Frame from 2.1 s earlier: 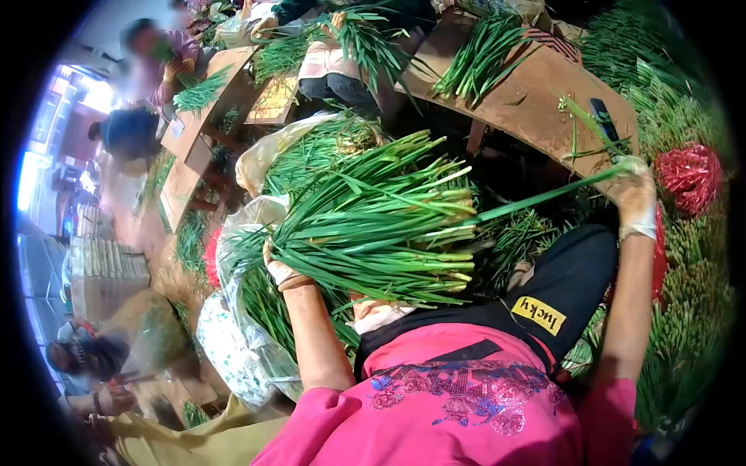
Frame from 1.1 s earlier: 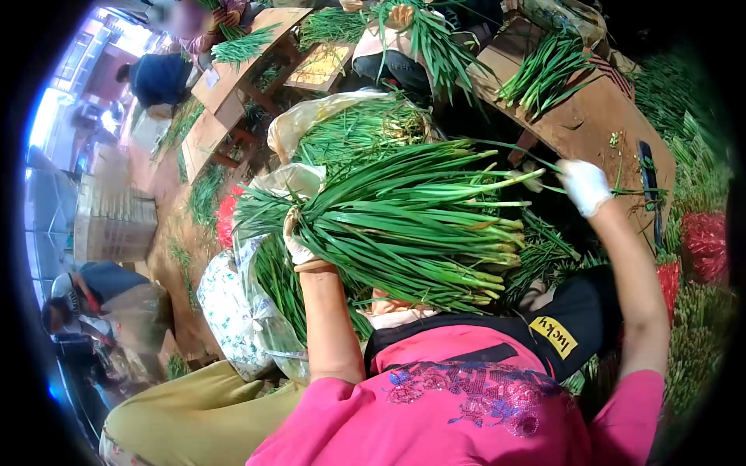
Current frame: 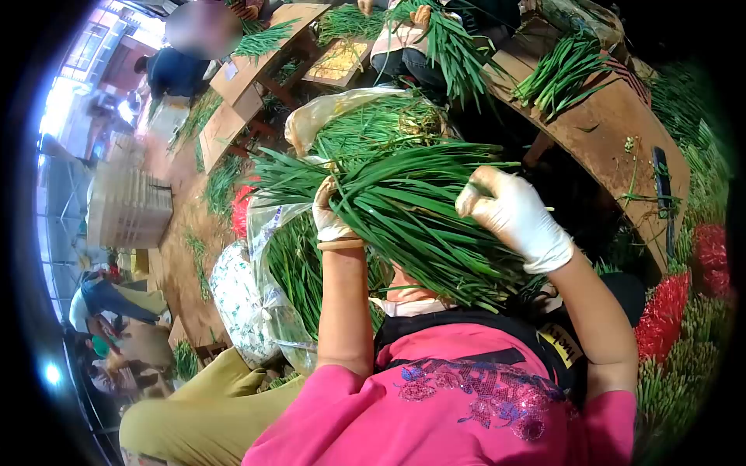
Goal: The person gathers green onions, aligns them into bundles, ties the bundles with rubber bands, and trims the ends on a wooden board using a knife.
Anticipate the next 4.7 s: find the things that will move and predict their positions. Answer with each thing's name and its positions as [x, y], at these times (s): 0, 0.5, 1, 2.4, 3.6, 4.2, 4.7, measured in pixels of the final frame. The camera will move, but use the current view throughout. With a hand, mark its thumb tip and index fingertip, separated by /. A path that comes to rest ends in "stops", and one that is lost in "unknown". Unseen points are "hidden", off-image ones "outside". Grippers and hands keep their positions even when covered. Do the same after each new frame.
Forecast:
large bunch of green onions: [408, 212] [411, 210] [421, 210] [425, 220] [420, 219] stops
left hand: [326, 181]/[332, 169] [330, 184]/[334, 173] [323, 187]/[339, 167] [310, 209]/[322, 185] [307, 197]/[321, 178] [301, 199]/[317, 177] [310, 185]/[327, 163]
right hand: [469, 206]/[472, 199] [482, 198]/[479, 194] [565, 159]/[569, 159] [557, 181]/[547, 188] [515, 159]/[516, 155] [589, 204]/[593, 203] [512, 251]/[511, 241]

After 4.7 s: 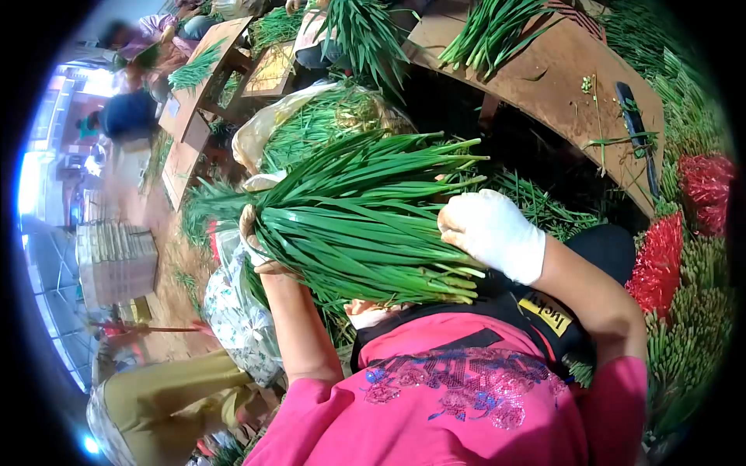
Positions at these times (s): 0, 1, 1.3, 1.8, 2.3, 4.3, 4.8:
large bunch of green onions: [356, 219] [366, 212] [375, 208] [372, 204] [374, 211] [377, 202] [380, 196]
left hand: [245, 213]/[254, 188] [262, 214]/[273, 196] [269, 228]/[282, 204] [274, 231]/[287, 199] [270, 222]/[281, 199] [277, 224]/[290, 195] [283, 225]/[286, 201]
right hand: [455, 237]/[452, 226] [569, 241]/[571, 242] [582, 240]/[582, 218] [558, 180]/[548, 179] [516, 214]/[507, 207] [429, 285]/[430, 281] [485, 283]/[477, 275]

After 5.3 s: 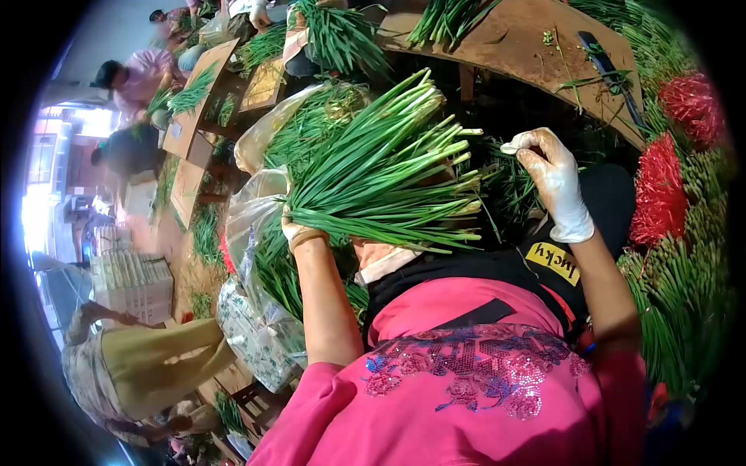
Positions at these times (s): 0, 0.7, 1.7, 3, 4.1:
left hand: [286, 205]/[294, 178] [285, 206]/[292, 184] [321, 215]/[312, 195] [291, 202]/[298, 181] [273, 196]/[281, 178]
right hand: [511, 167]/[508, 154] [506, 164]/[501, 167] [536, 121]/[530, 123] [519, 203]/[516, 187] [565, 75]/[565, 79]

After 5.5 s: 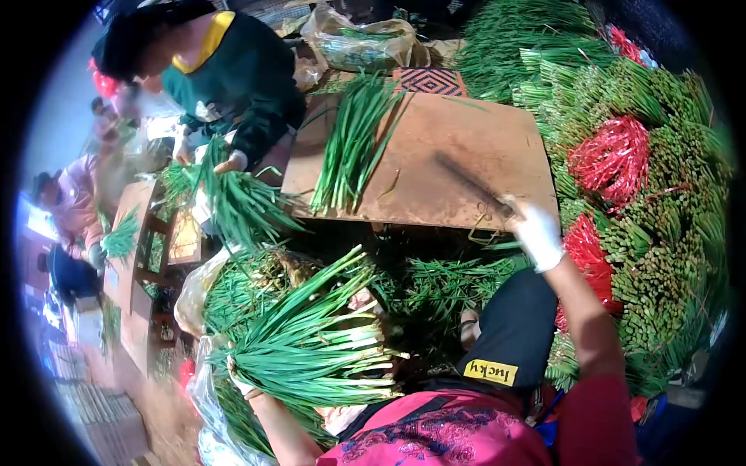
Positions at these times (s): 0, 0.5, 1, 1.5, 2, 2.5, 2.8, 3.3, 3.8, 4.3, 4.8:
large bunch of green onions: [309, 344] [293, 352] [293, 361] [296, 364] [292, 368] [293, 363] [295, 366] [295, 363] [296, 366] stops
dark cleaver knife: [480, 189] [492, 170] [490, 189] stops
left hand: [229, 354]/[235, 343] [210, 365]/[213, 357] [211, 371]/[212, 364] [211, 378]/[212, 357] [205, 386]/[209, 367] [210, 381]/[209, 345] [211, 374]/[207, 340] [211, 383]/[208, 354] [208, 383]/[206, 361] [207, 383]/[210, 356] [202, 390]/[209, 364]
right hand: [515, 221]/[509, 203] [520, 208]/[513, 182] [374, 340]/[379, 332] [560, 289]/[540, 272] [365, 333]/[361, 326] [350, 340]/[342, 336] [328, 329]/[324, 326] [406, 344]/[407, 342] [417, 294]/[402, 290] [437, 287]/[416, 282] [386, 298]/[392, 290]

